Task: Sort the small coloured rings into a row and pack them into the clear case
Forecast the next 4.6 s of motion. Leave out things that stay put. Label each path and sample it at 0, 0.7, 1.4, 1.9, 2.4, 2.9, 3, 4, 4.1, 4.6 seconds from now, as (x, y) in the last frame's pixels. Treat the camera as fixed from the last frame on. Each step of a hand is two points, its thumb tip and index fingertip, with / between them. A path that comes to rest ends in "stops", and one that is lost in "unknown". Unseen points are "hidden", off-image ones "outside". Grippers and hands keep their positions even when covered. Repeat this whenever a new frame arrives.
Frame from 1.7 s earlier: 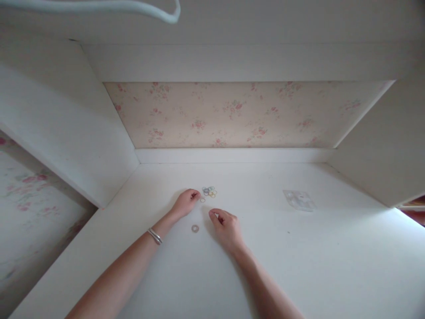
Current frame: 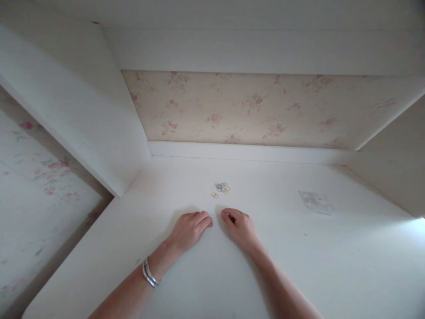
small pink ring: (207, 214) (210, 223) (211, 223) (209, 224) (207, 224) hidden hidden hidden hidden hidden
small peach-pink ring: (216, 196) (216, 196) (216, 196) (216, 196) (218, 200) (207, 222) stops
left hand: (210, 224)/(211, 226) (207, 228)/(210, 225) (208, 230)/(211, 226) (207, 227)/(211, 227) (203, 224)/(209, 220) (197, 217)/(205, 215) stops
right hand: (225, 214)/(221, 215) (225, 215)/(222, 217) (217, 225)/(211, 224) (222, 207)/(218, 203) (222, 203)/(221, 206) (211, 224)/(208, 226) (210, 225)/(207, 227) (211, 226)/(208, 225) (213, 221)/(211, 221) (214, 199)/(212, 201)

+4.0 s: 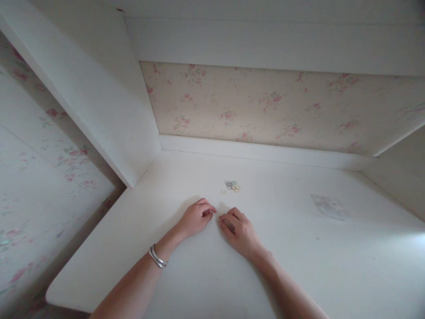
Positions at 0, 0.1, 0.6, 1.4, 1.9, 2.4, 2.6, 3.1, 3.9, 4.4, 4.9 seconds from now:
small yellow ring: (223, 191) (223, 191) (222, 194) (227, 220) stops
small yellow ring: hidden hidden hidden hidden hidden hidden hidden (235, 190) (229, 220) stops
left hand: (211, 213)/(217, 214) (211, 213)/(217, 214) (210, 210)/(216, 211) (211, 210)/(216, 211) (211, 210)/(216, 211) (224, 201)/(228, 202) (235, 194)/(237, 192) (238, 195)/(234, 197) (231, 222)/(230, 224) (230, 220)/(229, 223) (207, 202)/(207, 205)
right hand: (223, 222)/(220, 221) (226, 217)/(223, 217) (225, 196)/(222, 197) (233, 222)/(228, 223) (234, 223)/(229, 225) (255, 205)/(250, 206) (255, 204)/(250, 204) (254, 204)/(249, 205) (252, 205)/(247, 206) (252, 205)/(247, 206) (245, 202)/(241, 201)

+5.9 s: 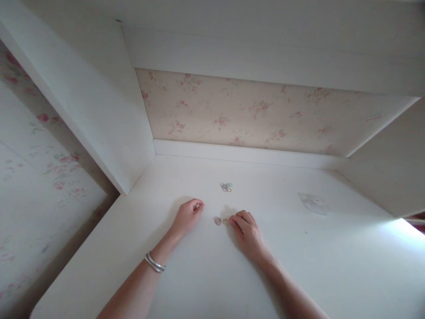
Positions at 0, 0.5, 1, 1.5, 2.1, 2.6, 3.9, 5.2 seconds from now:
small yellow ring: hidden hidden hidden hidden hidden (236, 191) (230, 191) (225, 222)
left hand: (204, 205)/(205, 207) (204, 205)/(205, 207) (204, 206)/(205, 208) (214, 205)/(214, 207) (234, 191)/(231, 193) (231, 200)/(231, 200) (200, 203)/(200, 202) (200, 203)/(200, 202)
right hand: (233, 220)/(229, 221) (229, 223)/(225, 224) (230, 223)/(226, 225) (244, 210)/(239, 212) (244, 209)/(239, 210) (244, 209)/(239, 210) (235, 201)/(231, 194) (233, 222)/(228, 223)

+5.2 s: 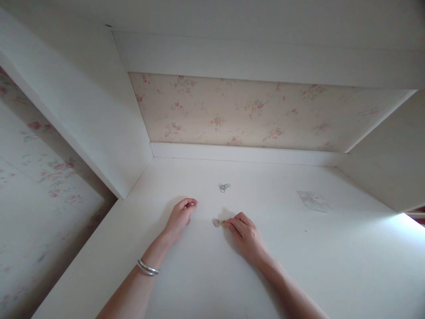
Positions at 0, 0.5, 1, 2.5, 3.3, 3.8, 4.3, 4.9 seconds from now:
small grey-blue ring: hidden hidden (222, 189) (218, 221) (230, 225) (235, 227) stops
left hand: (197, 206)/(198, 204) (214, 202)/(216, 201) (224, 192)/(224, 194) (217, 222)/(219, 225) (231, 226)/(231, 227) (234, 226)/(235, 227) (207, 210)/(207, 212) (207, 212)/(209, 214)
right hand: (231, 224)/(226, 224) (241, 214)/(236, 216) (241, 215)/(235, 218) (238, 217)/(233, 218) (242, 213)/(237, 215) (246, 210)/(241, 211) (231, 200)/(227, 197) (227, 191)/(225, 194)

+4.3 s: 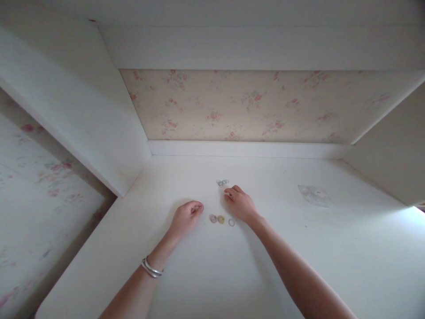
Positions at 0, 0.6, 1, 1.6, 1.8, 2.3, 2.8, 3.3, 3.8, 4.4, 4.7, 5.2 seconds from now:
small grey-blue ring: hidden (221, 185) (230, 205) (230, 222) (229, 221) (227, 220) (226, 220) (226, 220) (226, 220) hidden hidden hidden
small grey-blue ring: hidden hidden hidden hidden hidden hidden (220, 183) (222, 186) (235, 203) (228, 218) stops
right hand: (227, 196)/(224, 193) (223, 187)/(222, 190) (233, 204)/(229, 206) (234, 224)/(230, 227) (233, 223)/(229, 226) (230, 214)/(227, 217) (221, 186)/(220, 185) (222, 186)/(221, 189) (237, 204)/(234, 207) (230, 218)/(227, 221) (230, 218)/(226, 219) (238, 210)/(233, 212)

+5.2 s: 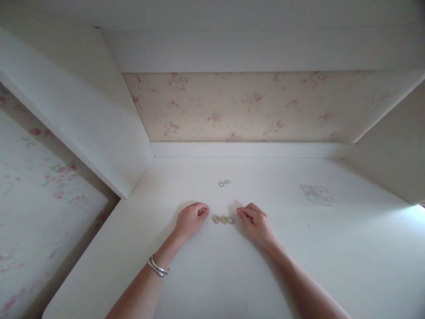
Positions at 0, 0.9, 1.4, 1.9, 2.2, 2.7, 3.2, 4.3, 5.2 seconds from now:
small grey-blue ring: (221, 185) (222, 190) (220, 193) (220, 194) (220, 194) (232, 214) (233, 218) stops
small blue-green ring: (224, 183) (223, 189) (220, 191) (220, 193) (221, 194) (221, 195) (221, 195) (219, 196) (229, 221)
small green ring: (220, 183) (220, 187) hidden hidden hidden (217, 193) stops
left hand: (207, 210)/(209, 211) (222, 190)/(222, 192) (219, 191)/(220, 191) (219, 194)/(220, 194) (219, 193)/(220, 194) (233, 213)/(234, 214) (233, 216)/(234, 218) (204, 204)/(207, 206) (205, 206)/(208, 207)
right hand: (241, 210)/(236, 213) (243, 208)/(238, 213) (242, 209)/(238, 213) (241, 209)/(237, 212) (241, 208)/(237, 213) (241, 209)/(237, 213) (241, 209)/(238, 214) (226, 200)/(221, 197) (233, 211)/(230, 213)

